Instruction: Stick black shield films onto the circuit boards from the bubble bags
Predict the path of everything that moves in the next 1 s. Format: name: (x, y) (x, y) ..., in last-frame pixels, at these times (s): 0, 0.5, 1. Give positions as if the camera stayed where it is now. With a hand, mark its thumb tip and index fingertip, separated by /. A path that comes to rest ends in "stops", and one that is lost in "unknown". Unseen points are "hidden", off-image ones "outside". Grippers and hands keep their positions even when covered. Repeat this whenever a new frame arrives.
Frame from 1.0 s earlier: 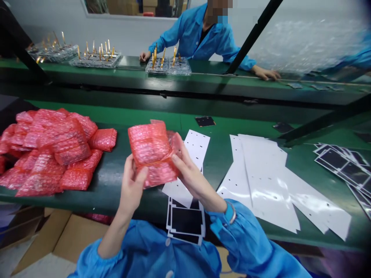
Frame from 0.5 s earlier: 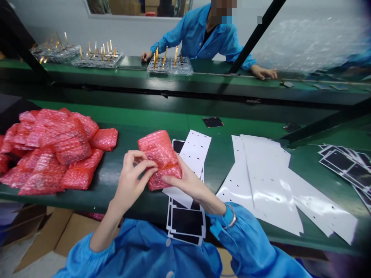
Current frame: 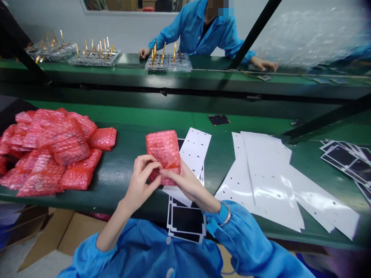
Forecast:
red bubble bag: (163, 156) (174, 151) (171, 150)
left hand: (158, 173)/(160, 167) (153, 174)/(147, 183) (165, 166)/(158, 155)
right hand: (158, 170)/(159, 154) (169, 156)/(172, 149) (167, 153)/(168, 149)

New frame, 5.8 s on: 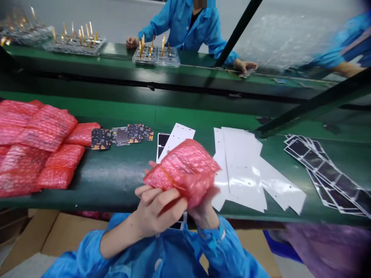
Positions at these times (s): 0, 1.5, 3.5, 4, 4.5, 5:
red bubble bag: (184, 171) (140, 182) hidden hidden hidden hidden
empty white backing sheet: (177, 143) (177, 143) (177, 143) (177, 143) (191, 160) (215, 159)
left hand: (172, 199)/(183, 201) (150, 142)/(153, 145) unknown
right hand: (171, 188)/(155, 179) (152, 187)/(145, 159) unknown

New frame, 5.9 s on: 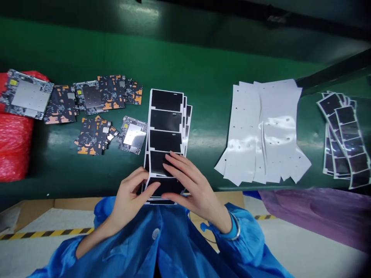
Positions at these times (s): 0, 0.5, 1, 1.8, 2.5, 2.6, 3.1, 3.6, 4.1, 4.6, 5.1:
white sheet of black films: (165, 144) (159, 148) (166, 147) (165, 155) stops
black shield film: (164, 164) (162, 166) (159, 160) (194, 146) (149, 191) (139, 187) (157, 184) (159, 182) (160, 180) (157, 187) (153, 113)
black circuit board with copper patches: (92, 136) (92, 136) (92, 136) (91, 145) (125, 177) hidden hidden hidden hidden (155, 182) (153, 113)
left hand: (157, 182)/(157, 185) (160, 185)/(160, 192) (162, 185)/(164, 170) (76, 140)/(101, 131) (134, 208)/(112, 152) unknown
right hand: (162, 194)/(160, 166) (165, 181)/(161, 183) (185, 177)/(176, 174) (207, 153)/(212, 153) (181, 178)/(186, 177) (170, 183)/(177, 184) (185, 184)/(194, 184) (191, 182)/(199, 183) (189, 182)/(199, 184) (187, 180)/(202, 187) (178, 165)/(181, 146)

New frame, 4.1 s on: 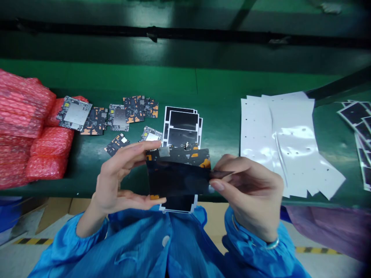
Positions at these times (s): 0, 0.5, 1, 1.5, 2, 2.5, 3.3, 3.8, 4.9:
white sheet of black films: (182, 137) (182, 137) (182, 137) (177, 154) (174, 158) (185, 156) (181, 162) stops
black shield film: (180, 178) (182, 178) (175, 124) (192, 81) stops
black shield film: (181, 157) (181, 157) (181, 157) (181, 157) (174, 159) (166, 166) (186, 154) (198, 152) (169, 184)
black circuit board with copper patches: (179, 172) (182, 171) (176, 124) (192, 81) stops
black circuit board with copper patches: (117, 144) (117, 144) (117, 144) (117, 144) (117, 144) (117, 144) (116, 152) (121, 154) (152, 175)
left hand: (160, 210)/(145, 145) (159, 203)/(155, 160) (168, 138)/(162, 125) (173, 177)/(170, 176) (173, 173)/(175, 181) (173, 174)/(171, 160) (101, 153)/(118, 145) (106, 157)/(114, 152) (152, 204)/(132, 155)
right hand: (205, 179)/(215, 180) (204, 179)/(217, 182) (193, 169)/(195, 153) (169, 191)/(175, 154) (175, 174)/(170, 175) (189, 180)/(180, 174) (201, 164)/(196, 165) (213, 157)/(217, 157) (195, 182)/(202, 181)

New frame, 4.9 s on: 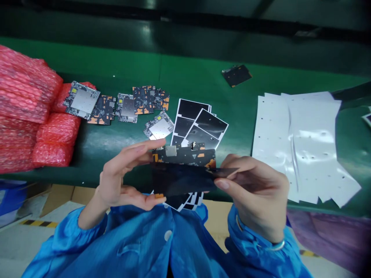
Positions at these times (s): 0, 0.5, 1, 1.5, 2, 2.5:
white sheet of black films: (202, 139) (202, 139) (202, 139) (193, 154) (195, 158) (186, 157)
black shield film: (185, 179) (190, 177) (192, 158) (182, 60) stops
black shield film: (202, 138) (202, 138) (202, 138) (202, 138) (199, 140) (240, 128)
black circuit board with copper patches: hidden (196, 165) (193, 156) (182, 60) stops
left hand: (165, 199)/(152, 144) (169, 200)/(155, 145) (165, 178)/(179, 171) (188, 132)/(179, 126) (191, 158)/(187, 164) (176, 150)/(176, 146)
right hand: (212, 179)/(220, 179) (217, 177)/(224, 179) (213, 162)/(207, 166) (188, 158)/(197, 132) (202, 157)/(198, 155) (243, 140)/(243, 139)

